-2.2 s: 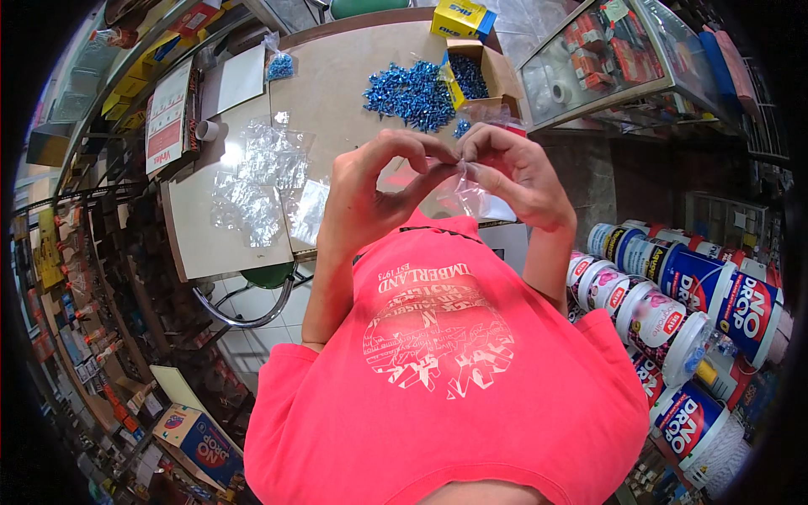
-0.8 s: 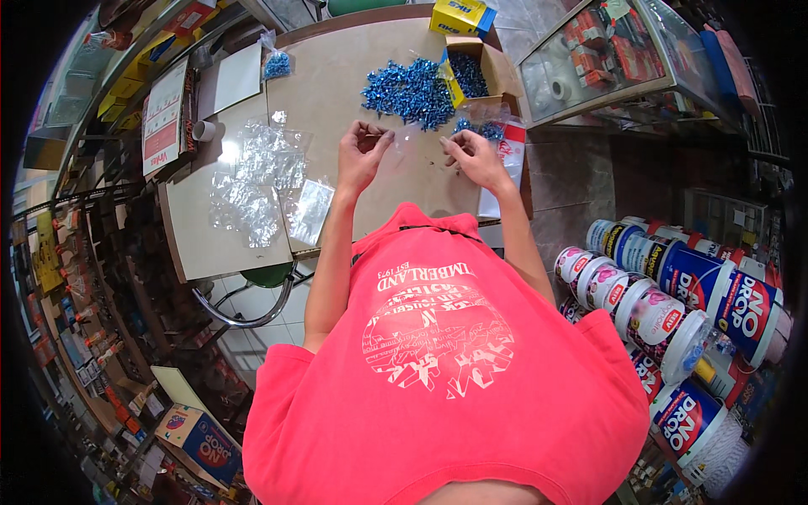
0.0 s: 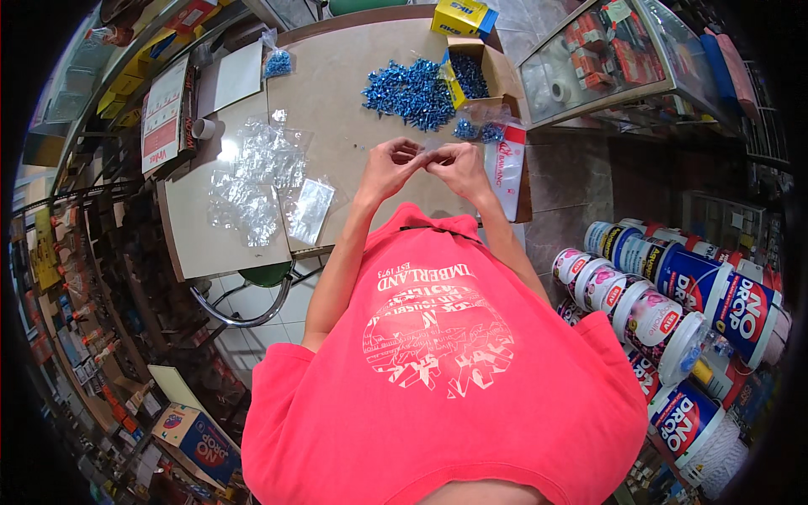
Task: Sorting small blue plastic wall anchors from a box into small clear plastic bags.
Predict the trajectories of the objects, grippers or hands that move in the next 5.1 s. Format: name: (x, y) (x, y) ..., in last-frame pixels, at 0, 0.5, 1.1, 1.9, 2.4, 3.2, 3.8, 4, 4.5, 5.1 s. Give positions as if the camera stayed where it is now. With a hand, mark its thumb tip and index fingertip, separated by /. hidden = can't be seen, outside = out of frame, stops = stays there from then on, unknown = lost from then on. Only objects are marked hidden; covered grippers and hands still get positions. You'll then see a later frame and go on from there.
small clear plastic bag: (425, 155) (419, 140) (413, 160) (414, 157) (418, 155) (419, 150) (430, 157) (425, 156) (402, 166) (375, 171)
left hand: (425, 154)/(421, 150) (414, 148)/(406, 143) (404, 155)/(400, 153) (410, 156)/(410, 153) (406, 159)/(404, 145) (406, 142)/(393, 125) (410, 152)/(402, 130) (407, 149)/(394, 129) (418, 180)/(405, 151) (389, 176)/(371, 153)
right hand: (427, 161)/(430, 158) (425, 153)/(431, 147) (426, 164)/(430, 161) (421, 158)/(425, 158) (426, 157)/(432, 156) (442, 157)/(447, 147) (430, 175)/(433, 158) (435, 164)/(436, 158) (428, 159)/(423, 154) (390, 201)/(387, 163)

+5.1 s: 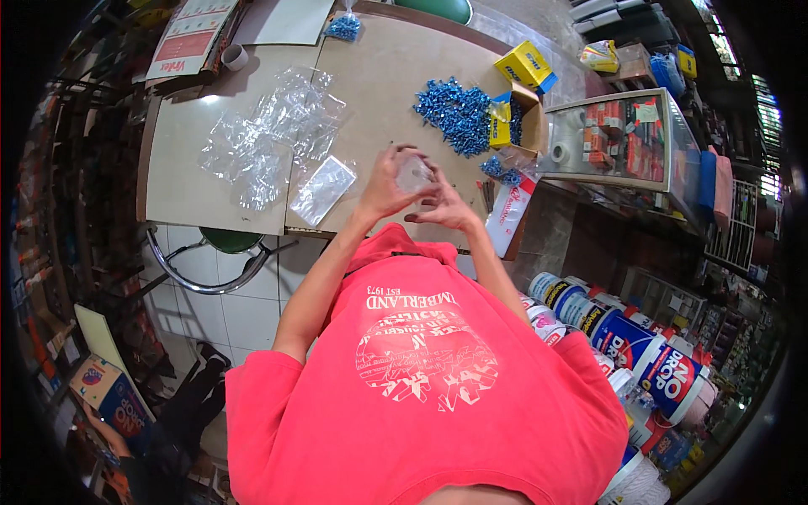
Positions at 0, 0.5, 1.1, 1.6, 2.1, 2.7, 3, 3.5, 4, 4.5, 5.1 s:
small clear plastic bag: (414, 175) (513, 231) (538, 220) (528, 215) (508, 206) (508, 200) (505, 192) (494, 183) (509, 188) (523, 222) (536, 233)
left hand: (433, 188)/(421, 159) (449, 162)/(449, 148) (439, 151)/(439, 142) (432, 153)/(432, 145) (525, 198)/(534, 191) (512, 211)/(525, 199) (510, 200)/(509, 179) (495, 185)/(494, 168) (500, 187)/(502, 175) (433, 146)/(426, 136) (433, 138)/(430, 128)
right hand: (415, 208)/(421, 171) (485, 233)/(496, 209) (522, 222)/(522, 206) (512, 220)/(512, 202) (490, 209)/(499, 189) (480, 198)/(491, 177) (476, 195)/(495, 172) (495, 191)/(501, 187) (482, 204)/(509, 177) (503, 214)/(515, 202) (519, 226)/(528, 216)

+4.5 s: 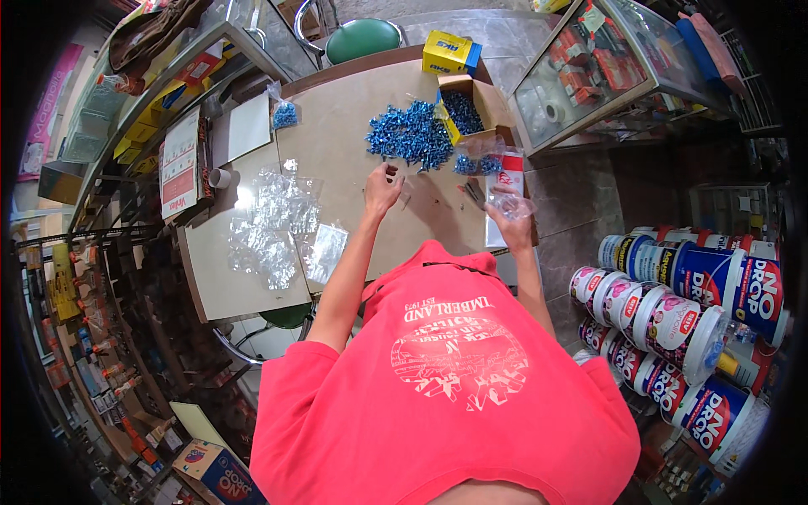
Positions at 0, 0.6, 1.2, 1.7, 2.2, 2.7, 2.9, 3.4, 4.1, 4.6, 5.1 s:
small clear plastic bag: (511, 206) (537, 209) (497, 186) (483, 194) (519, 231) (530, 277) (525, 272) (512, 237) (489, 221) (504, 213) (511, 202)
left hand: (404, 176)/(395, 169) (407, 167)/(399, 160) (489, 185)/(485, 168) (483, 199)/(480, 180) (410, 175)/(407, 164) (418, 173)/(424, 165) (418, 176)/(422, 168) (456, 184)/(453, 167) (488, 230)/(495, 208) (424, 187)/(420, 175) (417, 183)/(419, 172)
right hand: (487, 207)/(495, 190) (514, 211)/(522, 195) (474, 194)/(477, 177) (466, 203)/(471, 183) (496, 232)/(505, 217) (510, 272)/(522, 262) (505, 269)/(517, 258) (493, 234)/(504, 220) (474, 225)/(478, 204) (485, 217)/(492, 202) (494, 208)/(499, 194)

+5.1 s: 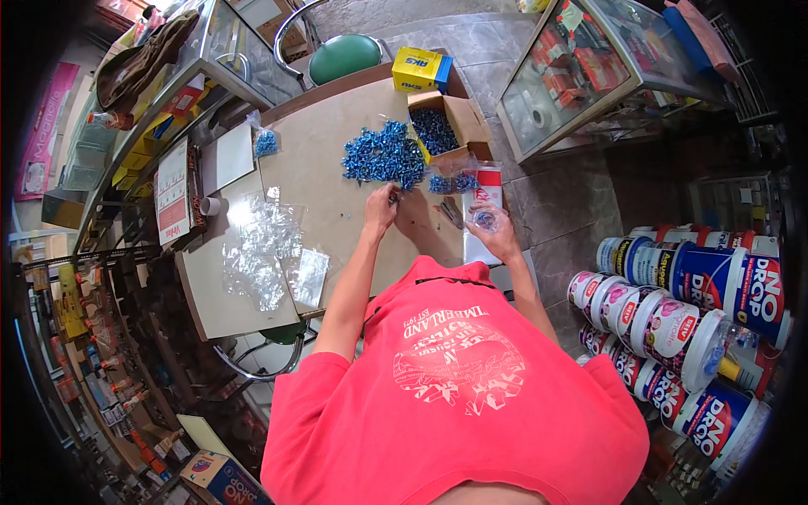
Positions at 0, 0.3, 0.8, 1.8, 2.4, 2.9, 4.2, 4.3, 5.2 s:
small clear plastic bag: (485, 218) (481, 217) (464, 212) (471, 235) (473, 226) (455, 217) (464, 234) (467, 236) (462, 218)
left hand: (395, 202)/(397, 191) (408, 190)/(402, 180) (458, 220)/(453, 197) (393, 199)/(395, 186) (391, 195)/(396, 188) (421, 205)/(420, 185) (393, 197)/(390, 184) (391, 197)/(388, 183) (406, 190)/(400, 180)
right hand: (468, 226)/(472, 211) (463, 225)/(467, 211) (441, 224)/(444, 202) (453, 240)/(461, 226) (456, 232)/(462, 218) (440, 227)/(443, 212) (448, 240)/(452, 228) (451, 241)/(456, 226) (449, 225)/(452, 212)

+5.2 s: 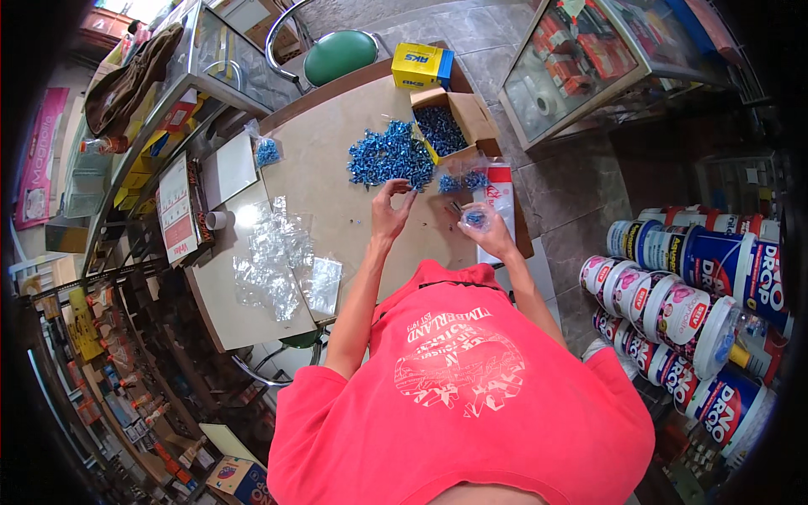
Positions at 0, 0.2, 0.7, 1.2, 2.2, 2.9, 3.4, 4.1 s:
small clear plastic bag: (475, 218) (470, 219) (466, 222) (472, 229) (493, 215) (472, 213) (454, 222) (478, 242)
left hand: (416, 193)/(409, 183) (451, 204)/(441, 186) (462, 234)/(460, 212) (432, 208)/(425, 191) (409, 195)/(404, 185) (469, 223)/(465, 207) (454, 235)/(453, 216) (414, 193)/(408, 184)
right hand: (461, 227)/(464, 213) (455, 229)/(457, 213) (449, 236)/(452, 215) (456, 238)/(460, 224) (480, 225)/(484, 212) (456, 227)/(458, 208) (442, 236)/(443, 213) (462, 247)/(469, 234)

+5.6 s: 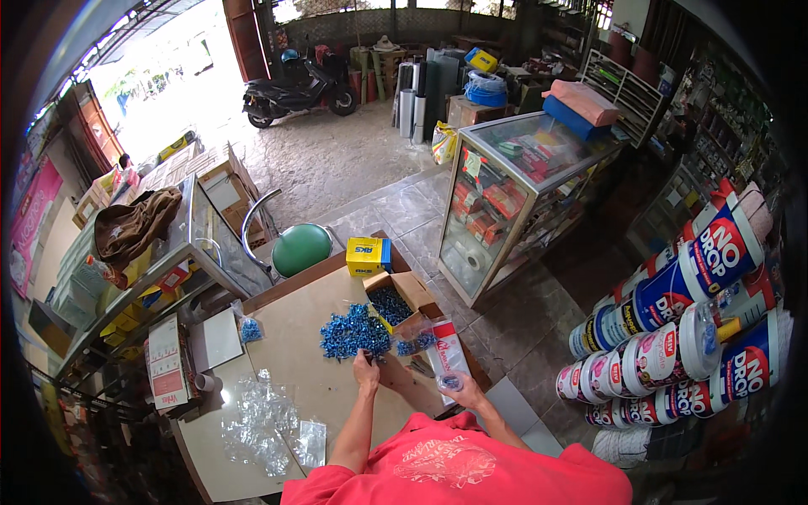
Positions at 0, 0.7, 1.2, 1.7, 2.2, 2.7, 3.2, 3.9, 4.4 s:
small clear plastic bag: (451, 383) (443, 387) (422, 382) (420, 379) (440, 378) (442, 367) (422, 366) (420, 375) (453, 408)
left hand: (374, 359)/(368, 354) (381, 364)/(371, 357) (414, 386)/(407, 377) (404, 376)/(396, 366) (385, 369)/(384, 359) (384, 368)/(384, 361) (403, 354)/(392, 348) (417, 373)/(405, 359) (380, 369)/(374, 362)
right hand: (440, 392)/(443, 378) (433, 395)/(435, 383) (409, 393)/(410, 378) (409, 391)/(409, 378) (430, 386)/(430, 376) (433, 376)/(433, 366) (416, 378)/(414, 366) (409, 389)/(408, 375) (440, 415)/(443, 404)

